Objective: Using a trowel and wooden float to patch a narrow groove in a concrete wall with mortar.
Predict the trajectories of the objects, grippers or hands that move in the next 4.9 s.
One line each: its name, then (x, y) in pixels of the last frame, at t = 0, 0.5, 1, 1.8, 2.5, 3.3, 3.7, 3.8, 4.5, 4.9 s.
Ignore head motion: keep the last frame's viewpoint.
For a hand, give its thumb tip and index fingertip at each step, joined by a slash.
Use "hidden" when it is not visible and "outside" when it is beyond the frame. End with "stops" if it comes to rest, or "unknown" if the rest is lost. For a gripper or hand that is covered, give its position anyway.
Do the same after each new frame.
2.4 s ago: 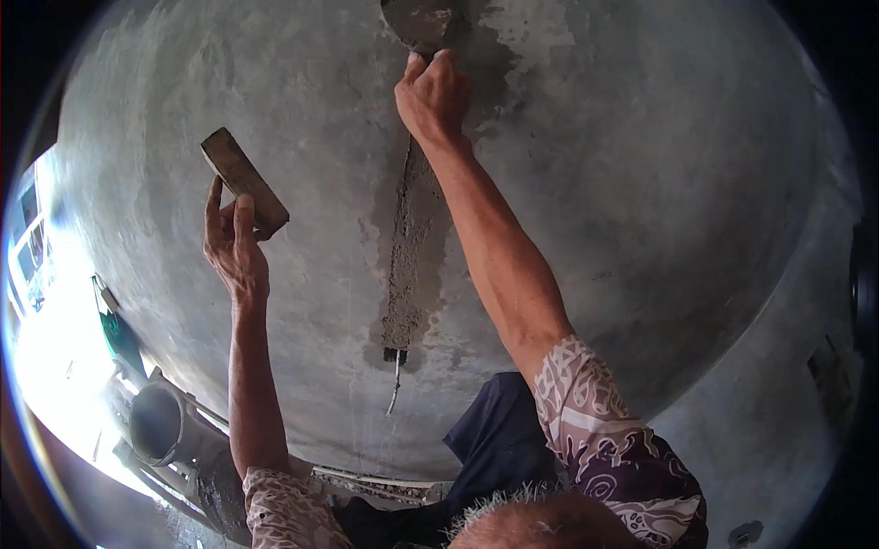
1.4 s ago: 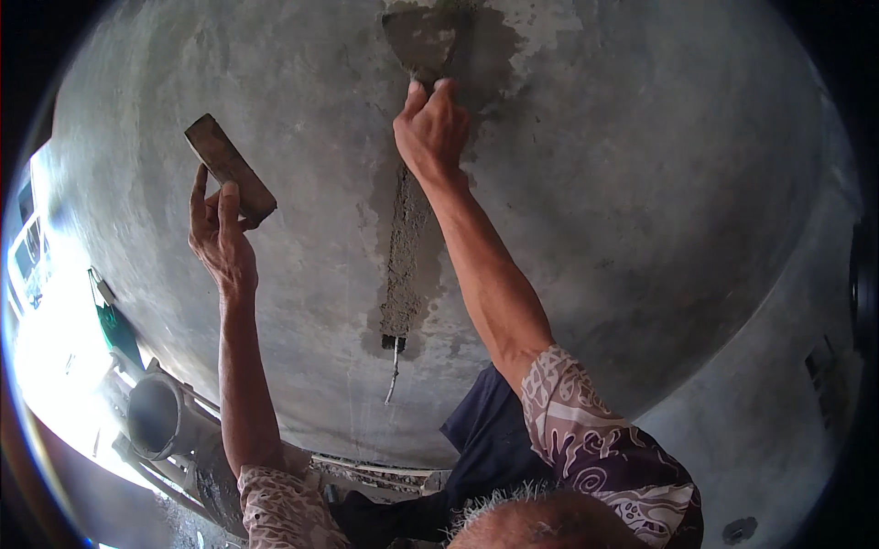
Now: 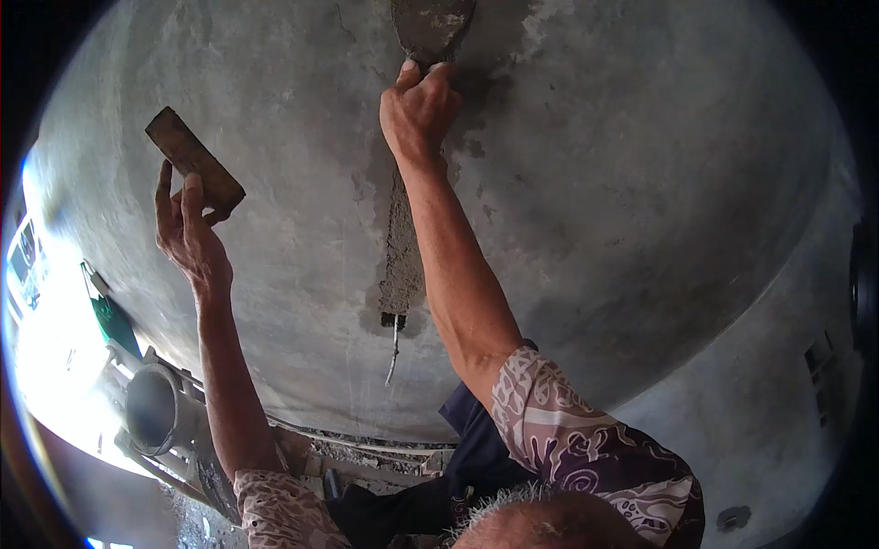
metal trowel: (431, 25) (424, 49) (419, 73) (407, 121) (411, 211) (484, 79) (443, 256) (436, 270) (426, 226) (435, 189)
left hand: (190, 172)/(171, 158) (189, 173)/(169, 161) (194, 170)/(174, 158) (193, 172)/(184, 159) (200, 163)/(176, 148) (216, 148)/(190, 142) (218, 143)/(192, 134) unknown
right hand: (411, 61)/(422, 75) (404, 91)/(419, 104) (399, 116)/(411, 127) (396, 166)/(410, 170) (407, 251)/(421, 251) (539, 103)/(543, 93) (485, 237)/(487, 221) (471, 249)/(473, 238) (451, 191)/(453, 183) (463, 155)/(468, 141)

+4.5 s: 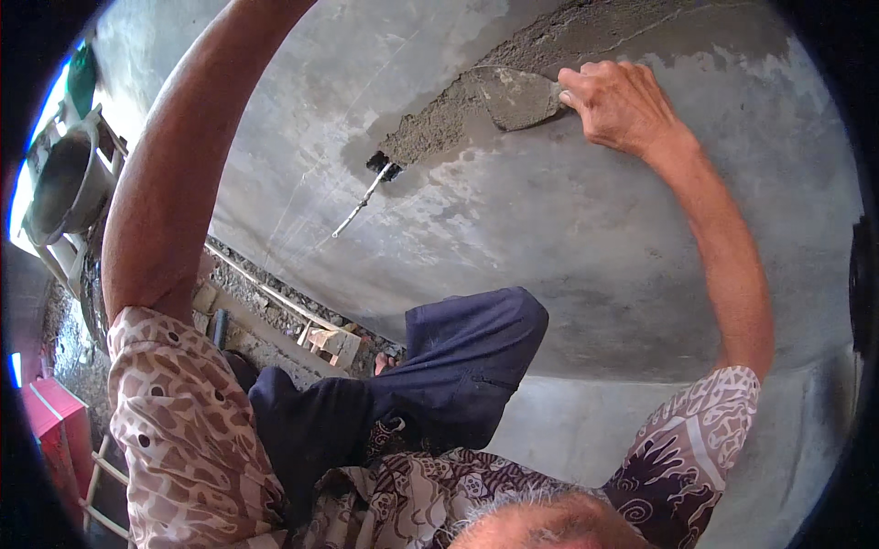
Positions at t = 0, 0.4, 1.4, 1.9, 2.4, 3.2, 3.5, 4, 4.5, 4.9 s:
metal trowel: (521, 99) (575, 74) hidden (474, 86) (531, 59) (685, 46) (743, 70) (735, 184) (727, 183) (722, 179)
wooden float: hidden hidden hidden hidden hidden outside outside (505, 19) (537, 31) outside
right hand: (577, 91)/(583, 86) (622, 76)/(635, 71) unknown

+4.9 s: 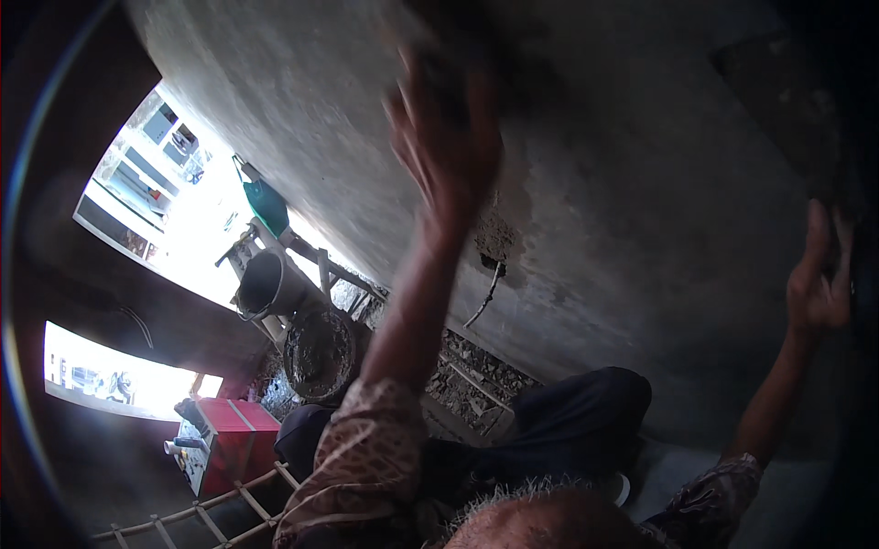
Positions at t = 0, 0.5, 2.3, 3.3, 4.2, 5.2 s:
metal trowel: (788, 110) (785, 100) (308, 352) hidden hidden hidden
wooden float: (446, 62) (442, 64) (230, 141) outside (510, 12) (503, 104)
left hand: (493, 90)/(424, 55) (483, 74)/(431, 67) (224, 154)/(221, 132) (471, 123)/(414, 78) (421, 129)/(381, 105) (419, 146)/(379, 111)
right hand: (822, 215)/(826, 199) (818, 210)/(825, 193) (366, 279)/(377, 281) outside (474, 14)/outside (481, 101)/(519, 73)

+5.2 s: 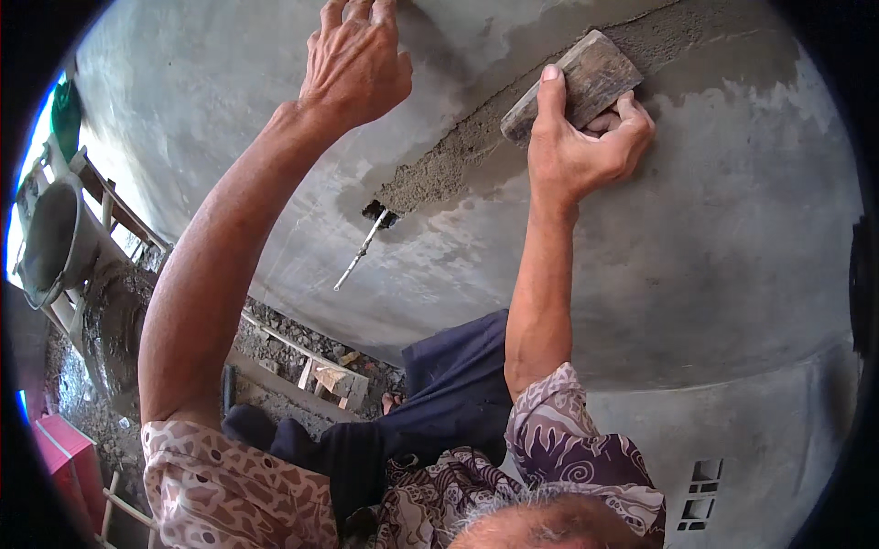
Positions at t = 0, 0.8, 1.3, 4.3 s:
wooden float: (574, 91) (576, 104) (488, 142) (452, 172)
left hand: (391, 55)/outside (367, 59)/outside (362, 53)/outside (361, 40)/outside
right hand: (547, 70)/(619, 90) (545, 88)/(616, 108) (458, 130)/(521, 139) (457, 191)/(436, 177)

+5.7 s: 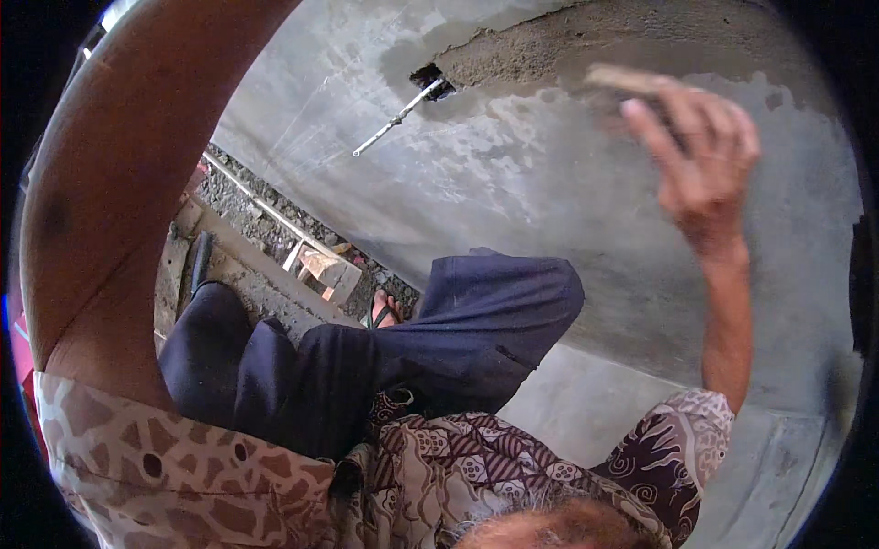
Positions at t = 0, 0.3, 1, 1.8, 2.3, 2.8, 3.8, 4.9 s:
wooden float: (635, 93) (534, 143) (627, 162) (414, 72) (433, 40) (478, 41) (452, 46) outside
right hand: (663, 134)/(639, 102) (547, 163)/(523, 141) (674, 184)/(641, 122) (707, 231)/(712, 233) (689, 203)/(698, 218) (689, 210)/(697, 218) (686, 208)/(690, 213) (685, 213)/(691, 212)

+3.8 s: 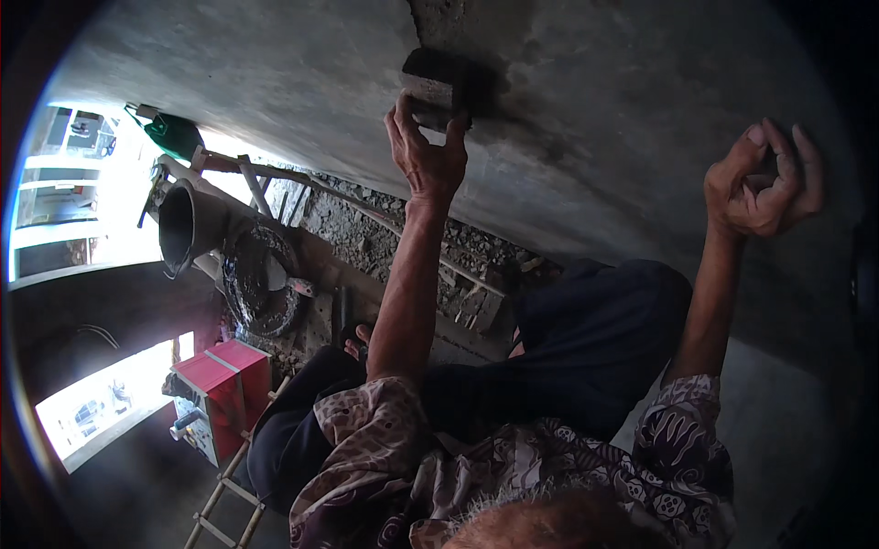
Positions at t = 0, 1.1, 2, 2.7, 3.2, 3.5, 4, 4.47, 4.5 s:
wooden float: (439, 85) (380, 18) (419, 40) (408, 45) outside outside hidden outside outside
left hand: (459, 115)/(406, 90) (439, 52)/(329, 25) (450, 78)/(378, 30) (459, 80)/(364, 46) (449, 35)/(354, 2) (443, 10)/outside unknown
right hand: (754, 119)/(763, 124) (753, 127)/(760, 122) (747, 124)/(755, 119) (743, 126)/(750, 118) (737, 119)/(742, 115) (733, 116)/(743, 113) (732, 115)/(737, 108) stops

